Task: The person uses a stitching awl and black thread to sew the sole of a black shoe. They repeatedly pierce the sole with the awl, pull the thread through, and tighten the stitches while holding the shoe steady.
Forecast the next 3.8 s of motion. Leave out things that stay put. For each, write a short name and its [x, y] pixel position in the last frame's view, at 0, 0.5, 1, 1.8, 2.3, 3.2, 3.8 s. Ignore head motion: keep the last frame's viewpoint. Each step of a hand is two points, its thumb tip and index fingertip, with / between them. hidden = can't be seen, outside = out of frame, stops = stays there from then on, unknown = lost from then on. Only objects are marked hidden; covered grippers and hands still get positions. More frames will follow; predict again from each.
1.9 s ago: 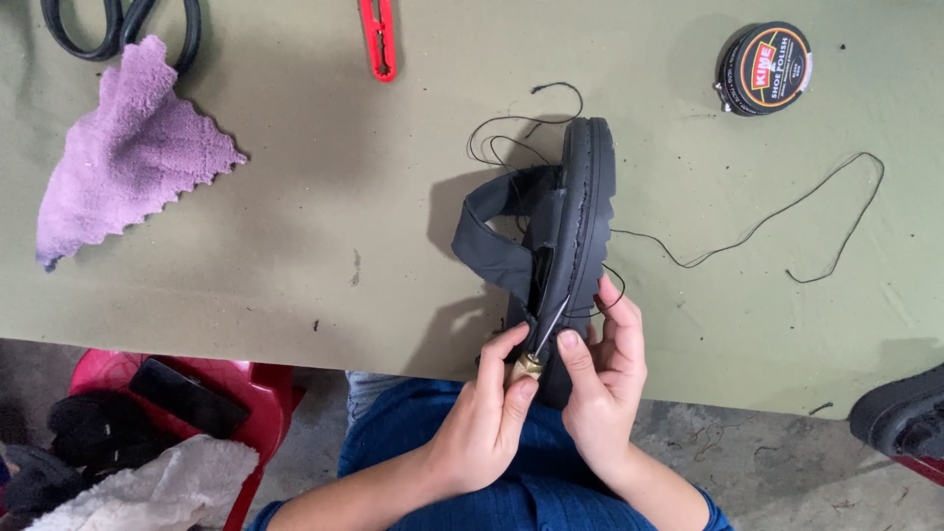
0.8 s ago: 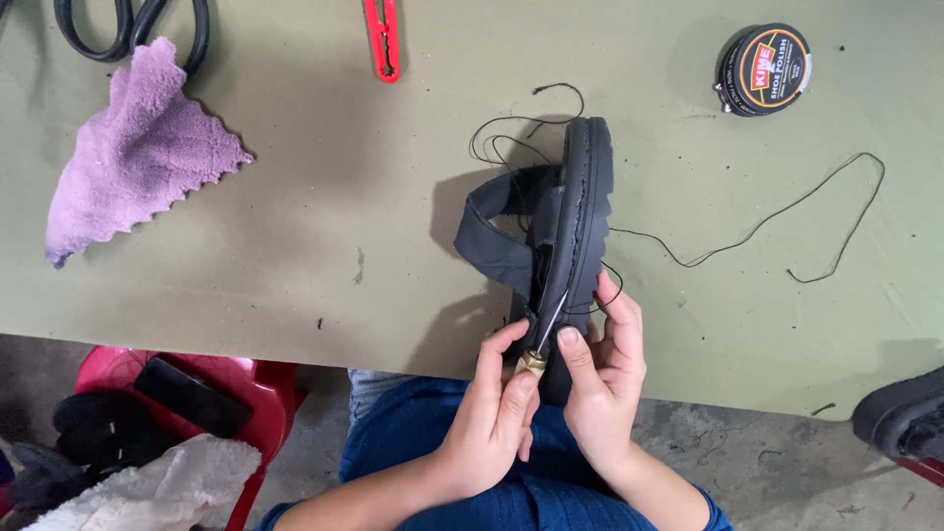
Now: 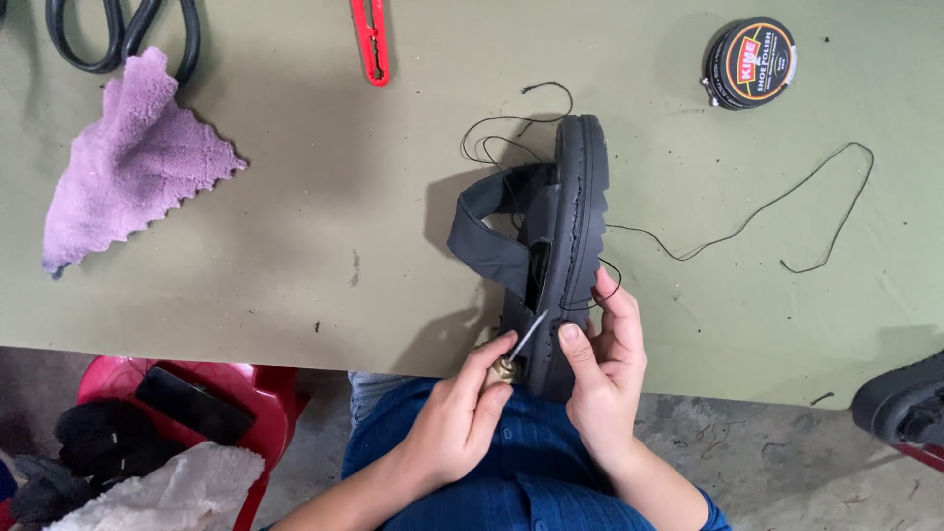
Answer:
black sandal: [552, 246] [555, 247] [559, 247] [568, 248] [569, 248] [572, 253] [568, 260]
stitching awl with brass collar: [504, 366] [513, 355] [518, 348] [522, 347] [526, 347] stops
long black thread: [729, 236] [729, 236] [737, 237] [741, 235] [744, 235] [714, 252] [718, 362]
left hand: [503, 384]/[508, 334] [510, 374]/[515, 324] [529, 376]/[522, 322] [539, 375]/[526, 321] [544, 376]/[529, 321] [552, 380]/[534, 321] [552, 382]/[532, 320]
right hand: [568, 329]/[603, 277] [574, 329]/[607, 279] [573, 332]/[573, 324] [599, 341]/[588, 334] [594, 344]/[588, 350] [719, 387]/[707, 382] [861, 429]/[865, 431]

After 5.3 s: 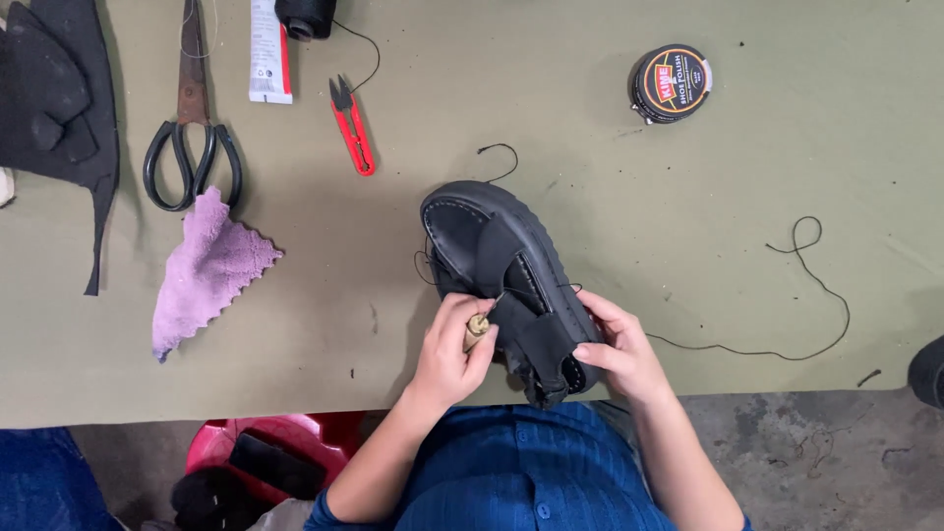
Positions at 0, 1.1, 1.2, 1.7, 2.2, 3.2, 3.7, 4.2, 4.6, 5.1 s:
black sandal: [510, 288] [515, 278] [514, 279] [513, 278] [513, 278] [508, 285] [503, 292] [498, 293] [482, 294] [482, 291]
stitching awl with brass collar: [478, 324] [482, 307] [483, 308] [484, 307] [484, 307] [480, 312] [473, 316] [458, 314] [437, 330] [441, 325]
long black thread: [745, 353] [745, 353] [654, 263] [706, 249] [706, 250] [706, 251] [683, 277] stops
left hand: [490, 325]/[490, 303] [497, 310]/[490, 290] [497, 309]/[492, 291] [499, 310]/[493, 292] [498, 310]/[492, 291] [491, 314]/[489, 295] [484, 319]/[482, 300] [471, 318]/[459, 298] [458, 330]/[446, 316] [457, 324]/[447, 311]
right hand: [573, 353]/[570, 290] [736, 288]/[749, 275] [666, 276]/[670, 268] [539, 256]/[540, 251] [573, 230]/[569, 236] [625, 258]/[611, 257] [547, 313]/[555, 273] [533, 343]/[549, 285] [520, 362]/[553, 301] [510, 366]/[545, 300]

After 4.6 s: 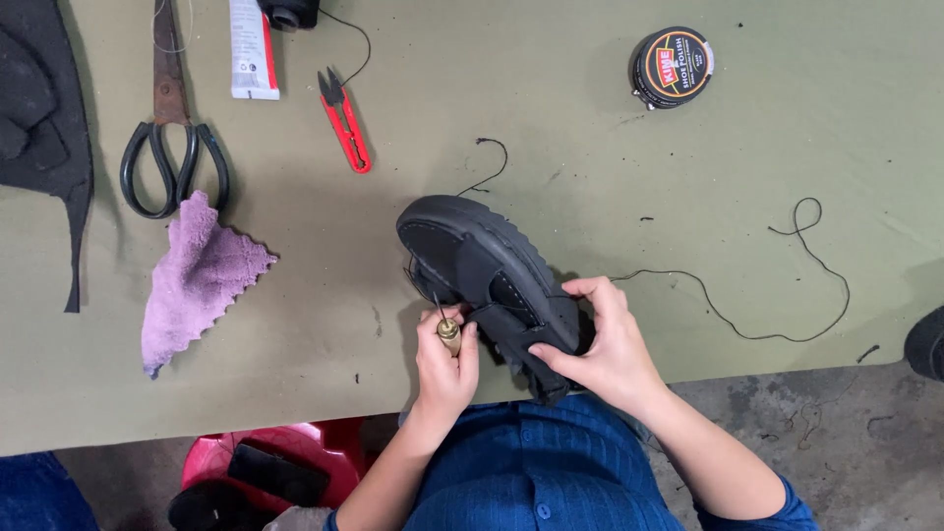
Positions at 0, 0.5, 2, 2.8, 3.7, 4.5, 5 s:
stitching awl with brass collar: [447, 329] [452, 324] [459, 322] stops
long black thread: [701, 282] [701, 282] [691, 300] stops
right hand: [536, 358]/[566, 294] [527, 363]/[560, 293] [576, 331]/[571, 324] [528, 300]/[540, 298] [569, 285]/[576, 294] [552, 340]/[546, 317] [527, 357]/[544, 314]

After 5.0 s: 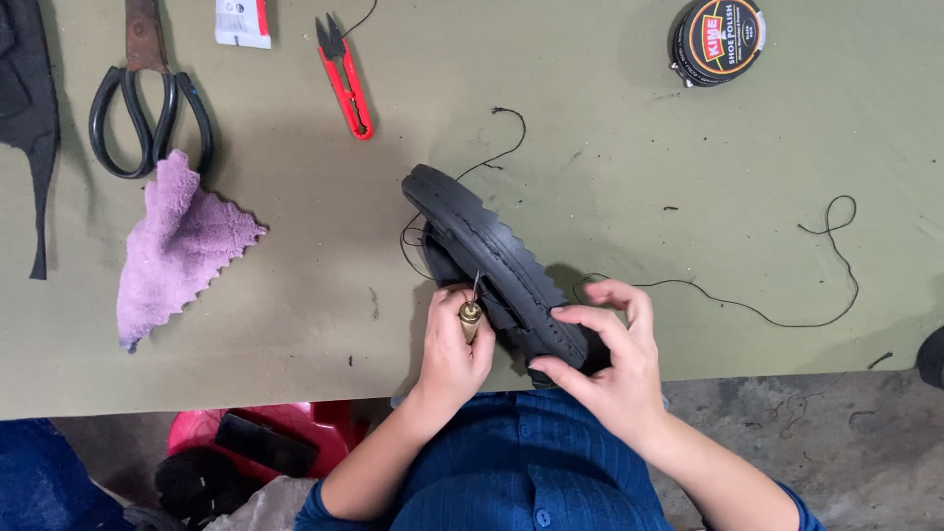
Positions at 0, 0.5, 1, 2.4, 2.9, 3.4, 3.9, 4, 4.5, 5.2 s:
black sandal: [497, 276] [516, 274] [517, 267] [501, 269] [504, 263] [506, 257] stops
stitching awl with brass collar: [470, 313] [486, 356] [509, 321] [520, 316] [524, 314] [523, 315] [522, 313] [523, 311] [529, 304] [533, 300]
left hand: [476, 315]/[471, 299] [501, 361]/[498, 331] [498, 335]/[515, 300] [500, 330]/[507, 293] [509, 330]/[515, 284] [520, 332]/[512, 287] [518, 325]/[511, 284] [519, 323]/[511, 283] [525, 312]/[515, 277] [527, 307]/[519, 272]
right hand: [538, 359]/[561, 314] [593, 312]/[591, 274] [559, 352]/[585, 294] [561, 335]/[570, 295] [563, 327]/[572, 289] [567, 317]/[571, 285] stops

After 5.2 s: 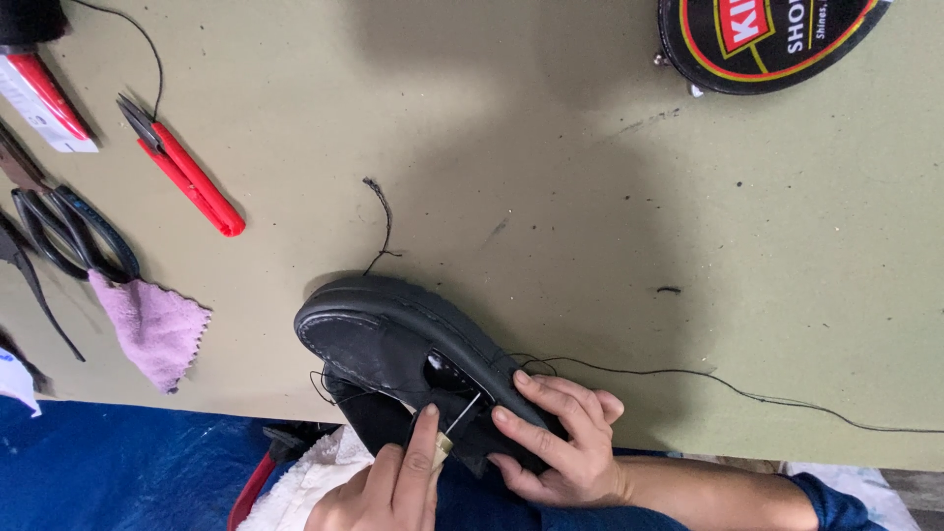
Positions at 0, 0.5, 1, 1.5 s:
left hand: [436, 448]/[426, 405] [426, 463]/[429, 407] [412, 461]/[431, 410] [419, 442]/[434, 400]

